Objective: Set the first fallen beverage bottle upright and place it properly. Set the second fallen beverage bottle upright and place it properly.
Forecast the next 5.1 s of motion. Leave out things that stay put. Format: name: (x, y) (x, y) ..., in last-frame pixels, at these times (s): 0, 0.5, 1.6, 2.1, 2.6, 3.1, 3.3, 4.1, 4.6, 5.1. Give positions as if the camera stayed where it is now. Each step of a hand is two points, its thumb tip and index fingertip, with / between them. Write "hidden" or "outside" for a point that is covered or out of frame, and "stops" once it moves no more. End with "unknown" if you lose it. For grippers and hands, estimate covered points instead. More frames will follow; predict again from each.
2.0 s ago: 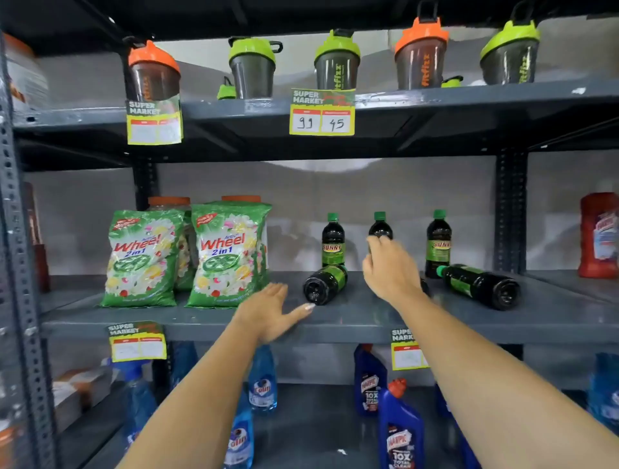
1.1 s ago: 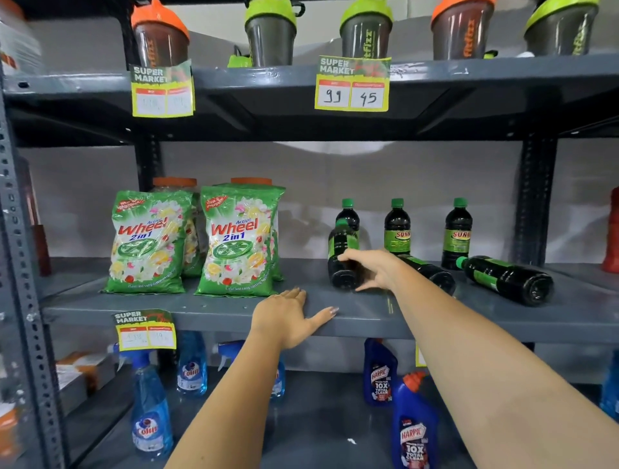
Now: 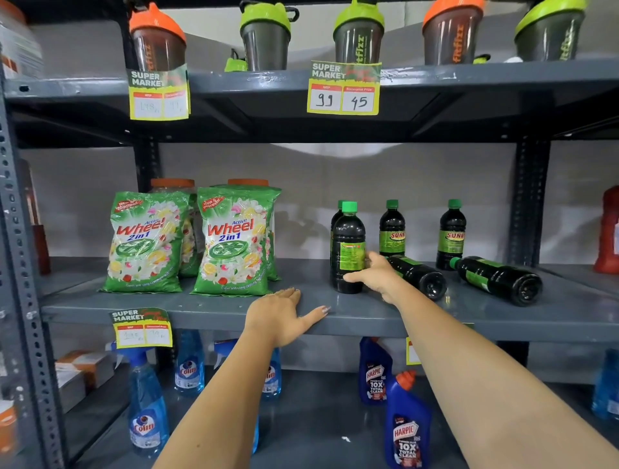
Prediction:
dark Sunny bottle with green cap: (419, 277) (419, 277) (419, 277) (419, 277) (419, 277) (422, 281) (416, 256) (417, 248) stops
left hand: (324, 309)/(298, 296) (324, 309)/(298, 296) (324, 309)/(298, 296) (325, 307)/(299, 289) (410, 331)/(402, 305) (430, 333)/(410, 306) (434, 337)/(412, 307) (437, 345)/(411, 312) stops
right hand: (342, 281)/(354, 260) (340, 276)/(359, 253) (332, 278)/(353, 258) (334, 288)/(359, 262) (434, 245)/(437, 248) (399, 268)/(415, 270) (402, 254)/(418, 260) (403, 269)/(415, 249) (400, 263)/(427, 247) (401, 270)/(420, 256)

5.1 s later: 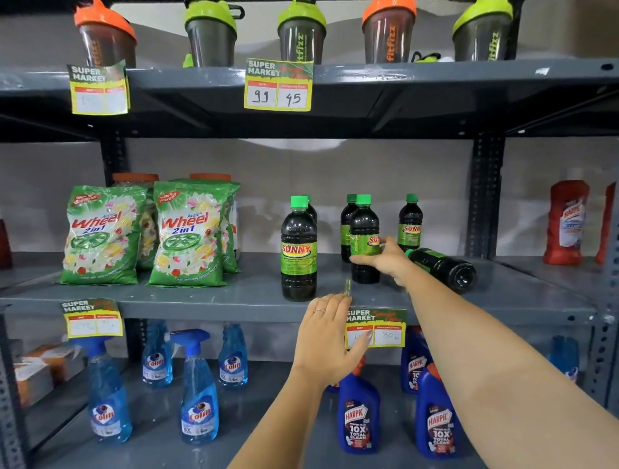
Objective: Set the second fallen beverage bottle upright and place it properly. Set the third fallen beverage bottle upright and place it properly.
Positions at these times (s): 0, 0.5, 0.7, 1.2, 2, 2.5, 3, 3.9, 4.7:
dark Sunny bottle with green cap: (443, 269) (443, 269) (443, 269) (443, 269) (443, 269) (443, 269) (443, 270) (432, 238) (430, 238)
left hand: (369, 328)/(350, 298) (370, 327)/(351, 298) (370, 327)/(351, 298) (369, 331)/(350, 299) (371, 329)/(348, 297) (390, 309)/(383, 280) (459, 328)/(435, 311) (453, 330)/(433, 309) (448, 334)/(433, 307)
right hand: (349, 261)/(370, 248) (340, 262)/(376, 251) (340, 263)/(375, 244) (344, 266)/(369, 251) (348, 277)/(377, 259) (461, 211)/(469, 209) (424, 259)/(443, 261) (418, 261)/(434, 244) (416, 265)/(429, 245)

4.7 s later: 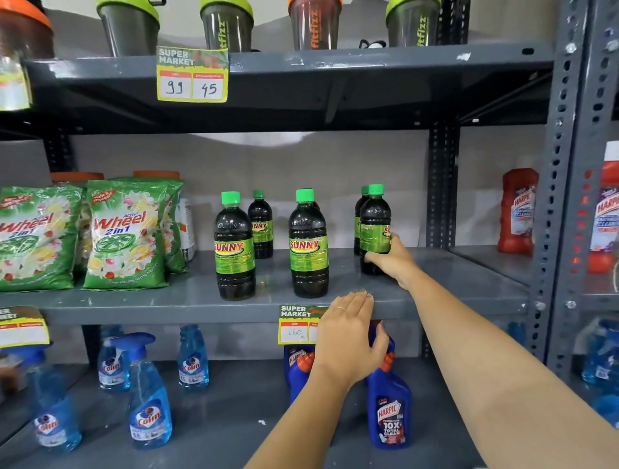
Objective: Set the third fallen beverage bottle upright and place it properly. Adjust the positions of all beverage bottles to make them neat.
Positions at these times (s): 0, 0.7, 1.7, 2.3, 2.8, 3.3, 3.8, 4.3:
dark Sunny bottle with green cap: (375, 230) (373, 231) (376, 233) (382, 239) (382, 239) (386, 240) stops
left hand: (381, 327)/(370, 301) (381, 329)/(369, 301) (382, 331)/(369, 301) (384, 332)/(368, 301) (363, 290)/(352, 256) (336, 274)/(313, 266) stops
right hand: (362, 258)/(379, 238) (357, 260)/(383, 243) (358, 262)/(378, 249) (361, 273)/(385, 253) (364, 262)/(393, 234) (364, 274)/(388, 247) stops

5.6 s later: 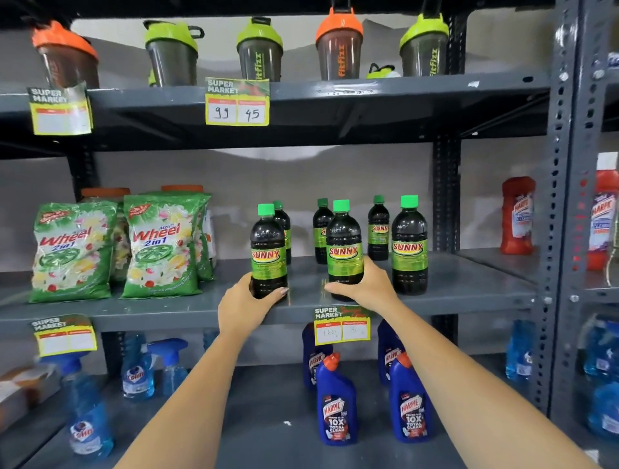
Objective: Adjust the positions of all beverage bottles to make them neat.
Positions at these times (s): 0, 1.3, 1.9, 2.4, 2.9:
left hand: (285, 286)/(266, 278) (289, 287)/(269, 281) (345, 273)/(317, 265) (350, 288)/(333, 265) (350, 288)/(329, 266)
right hand: (324, 287)/(346, 266) (318, 286)/(337, 267) (395, 277)/(443, 254) (399, 283)/(413, 268) (399, 287)/(414, 269)

